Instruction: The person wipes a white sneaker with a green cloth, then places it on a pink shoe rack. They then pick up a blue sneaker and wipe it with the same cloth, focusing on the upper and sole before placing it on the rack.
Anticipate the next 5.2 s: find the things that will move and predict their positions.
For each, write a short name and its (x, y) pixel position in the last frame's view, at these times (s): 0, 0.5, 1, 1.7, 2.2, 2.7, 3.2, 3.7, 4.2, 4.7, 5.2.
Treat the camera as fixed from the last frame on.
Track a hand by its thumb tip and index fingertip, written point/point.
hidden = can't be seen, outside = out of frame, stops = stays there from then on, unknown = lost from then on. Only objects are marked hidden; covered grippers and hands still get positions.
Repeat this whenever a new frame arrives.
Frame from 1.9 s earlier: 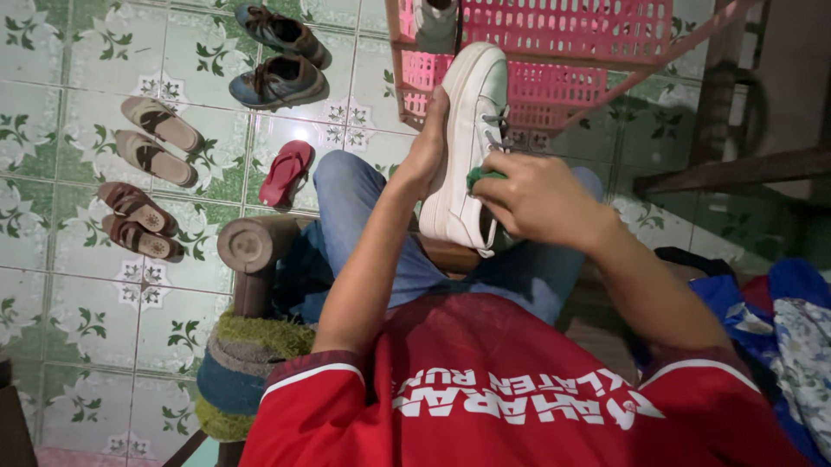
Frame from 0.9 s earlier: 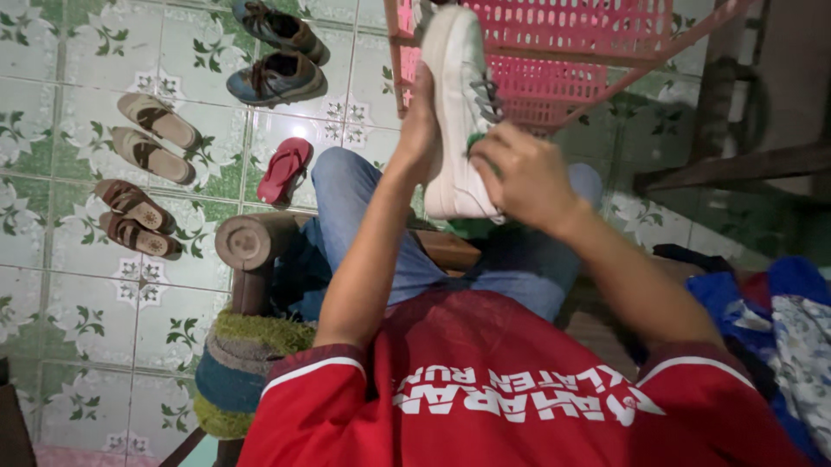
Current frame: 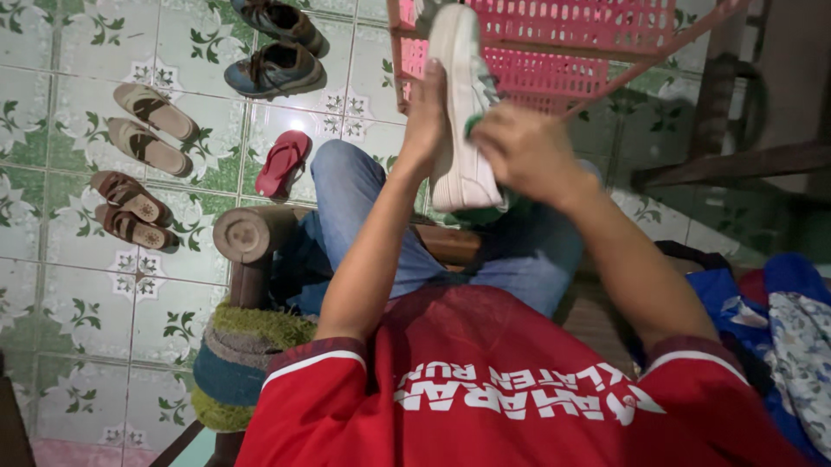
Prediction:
white sneaker: (460, 106) (453, 107) (490, 104) outside outside outside stops
green cloth: (483, 210) (487, 204) (514, 203) (503, 112) (495, 75) (492, 79) (417, 82) (387, 124) (391, 134) (394, 128) (388, 114)
blue sneaker with brown laces: (274, 73) (274, 73) (274, 73) (274, 73) (274, 73) (274, 73) (274, 73) (274, 73) (274, 73) (302, 115) (330, 102)
left hand: (430, 68)/(443, 74) (398, 67)/(439, 61) (430, 68)/(487, 75) (426, 40)/(443, 56) (404, 43)/(420, 55) (400, 41)/(412, 52) (332, 13)/(321, 22) (363, 57)/(347, 68) (359, 94)/(343, 90) (354, 84)/(322, 78) (342, 101)/(341, 105)
right hand: (475, 146)/(476, 136) (488, 176)/(484, 166) (506, 151)/(508, 151) (528, 16)/(538, 22) outside (504, 1)/(513, 1) (401, 3)/outside (371, 68)/(378, 64) (401, 82)/(408, 79) (409, 79)/(415, 76) (406, 73)/(412, 70)

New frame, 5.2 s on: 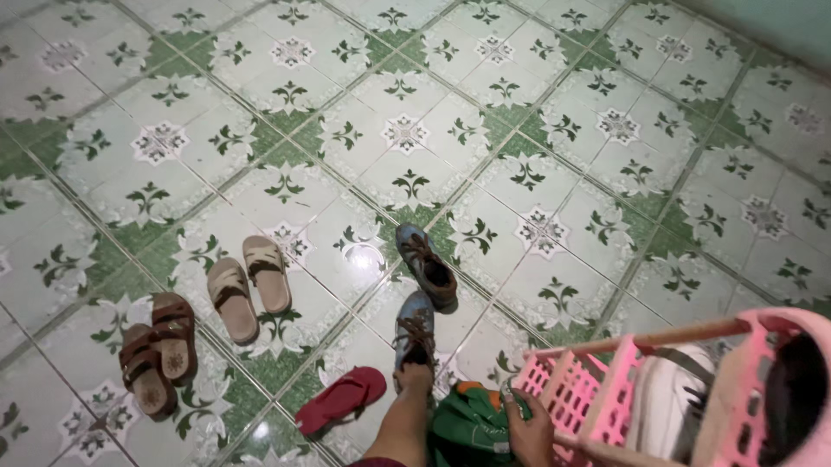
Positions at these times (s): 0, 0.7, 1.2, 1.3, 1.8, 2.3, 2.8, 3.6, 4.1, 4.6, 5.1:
green cloth: (470, 425) (479, 464) outside outside outside outside outside outside outside outside outside
blue sneaker with brown laces: (414, 335) (438, 372) outside outside hidden hidden outside outside outside outside outside
left hand: (429, 368)/(425, 365) (456, 342)/(444, 341) (456, 417)/(454, 408) outside outside outside outside outside outside outside outside
right hand: (508, 397)/(514, 391) (522, 423)/(529, 415) (581, 464)/(569, 440) outside outside outside outside outside outside outside outside

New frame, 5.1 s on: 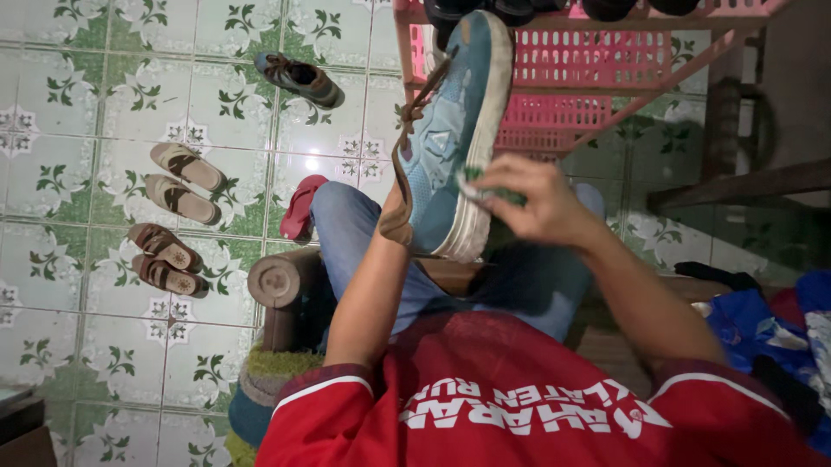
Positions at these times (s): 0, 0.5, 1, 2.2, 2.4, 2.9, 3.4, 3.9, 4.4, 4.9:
green cloth: (493, 197) (528, 150) (476, 229) (473, 246) (500, 192) (480, 171) (487, 176) (482, 190) (535, 189) (548, 158)
blue sneaker with brown laces: (452, 137) (465, 157) (439, 125) (452, 135) (459, 152) (474, 152) (480, 156) (478, 160) (473, 187) (472, 202)
left hand: (416, 130)/(439, 112) (431, 140)/(453, 126) (409, 119)/(428, 103) (420, 131)/(446, 121) (428, 133)/(454, 118) (448, 147)/(469, 156) (461, 162)/(472, 167) (447, 158)/(462, 170) (444, 173)/(459, 184) (458, 205)/(470, 190)
right hand: (486, 205)/(472, 188) (524, 118)/(530, 96) (479, 224)/(467, 207) (483, 243)/(468, 225) (489, 188)/(480, 167) (472, 181)/(463, 160) (474, 190)/(468, 169) (477, 207)/(467, 184) (523, 129)/(527, 107) (546, 93)/(548, 75)

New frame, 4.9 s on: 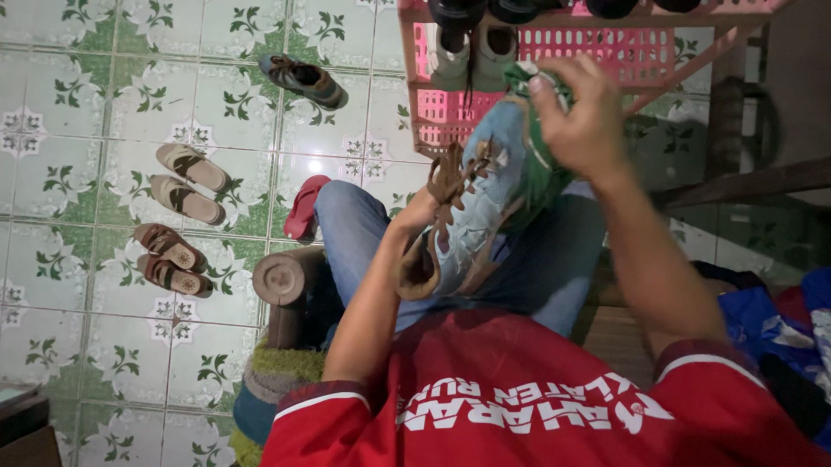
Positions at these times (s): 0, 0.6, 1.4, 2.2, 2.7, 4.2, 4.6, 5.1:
green cloth: (543, 149) (529, 135) (536, 149) (486, 166) (547, 143) (463, 211) (470, 169) (453, 190)
blue sneaker with brown laces: (470, 197) (465, 187) (468, 195) (448, 163) (474, 186) (483, 148) (484, 159) (474, 149)
left hand: (456, 200)/(468, 186) (436, 199)/(462, 164) (420, 228)/(436, 230) (450, 179)/(468, 149) (452, 173)/(464, 165) (454, 146)/(471, 146) (466, 153)/(471, 162) (452, 156)/(468, 143)
right hand: (539, 84)/(541, 67) (529, 133)/(536, 100) (535, 67)/(537, 49) (477, 183)/(474, 165) (540, 71)/(543, 51) (451, 229)/(440, 208) (462, 177)/(459, 153) (448, 217)/(434, 197)

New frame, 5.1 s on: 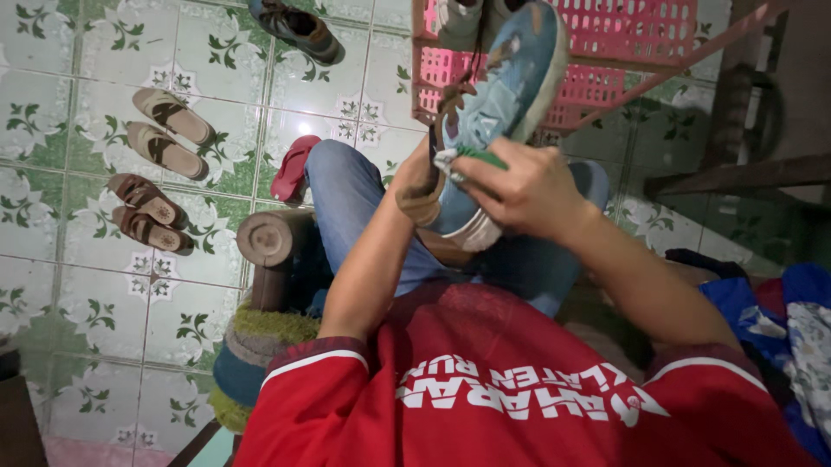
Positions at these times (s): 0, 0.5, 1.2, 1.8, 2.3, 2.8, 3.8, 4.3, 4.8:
green cloth: (475, 161) (476, 194) (483, 172) (524, 129) (506, 177) (533, 129) (552, 55) (484, 191) (483, 133)
blue sneaker with brown laces: (491, 122) (483, 114) (487, 121) (474, 124) (468, 117) (469, 133) (474, 136) (451, 103) (444, 97)
left hand: (467, 128)/(485, 116) (451, 123)/(478, 123) (443, 142)/(466, 126) (448, 131)/(467, 121) (437, 136)/(462, 130) (450, 127)/(472, 120) (446, 119)/(471, 115) (432, 87)/(463, 81) (417, 84)/(444, 79)
right hand: (467, 189)/(455, 167) (471, 220)/(450, 200) (484, 203)/(465, 183) (512, 140)/(509, 116) (496, 192)/(487, 169) (520, 132)/(520, 107) (542, 67)/(545, 35) (482, 194)/(474, 170) (457, 213)/(470, 131)

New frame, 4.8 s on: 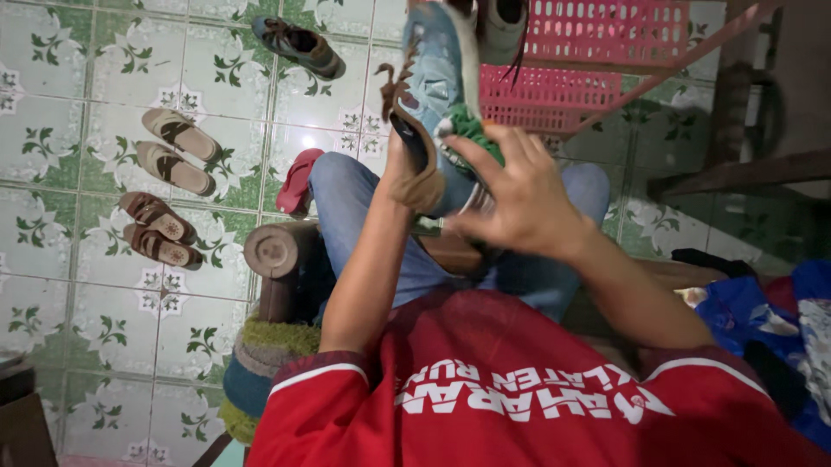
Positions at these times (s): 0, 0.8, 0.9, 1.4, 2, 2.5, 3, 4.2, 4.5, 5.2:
green cloth: (470, 140) (492, 172) (492, 173) (492, 161) (473, 169) (481, 188) (483, 192) (481, 187) (510, 166) (513, 130)
blue sneaker with brown laces: (436, 106) (444, 69) (438, 68) (410, 64) (414, 54) (418, 80) (432, 87) (407, 79) (393, 79) (416, 73)
left hand: (409, 95)/(435, 89) (418, 84)/(443, 84) (422, 87)/(442, 86) (419, 87)/(430, 81) (410, 82)/(415, 69) (390, 89)/(421, 78) (383, 94)/(428, 76) (377, 98)/(406, 79) (370, 103)/(397, 83) (398, 104)/(430, 83)
right hand: (449, 220)/(457, 139) (528, 93)/(532, 64) (528, 93)/(536, 62) (508, 121)/(514, 95) (486, 155)/(466, 124) (517, 173)/(497, 147) (514, 167)/(515, 143) (514, 173)/(498, 142) (562, 121)/(565, 89) (514, 134)/(514, 108)

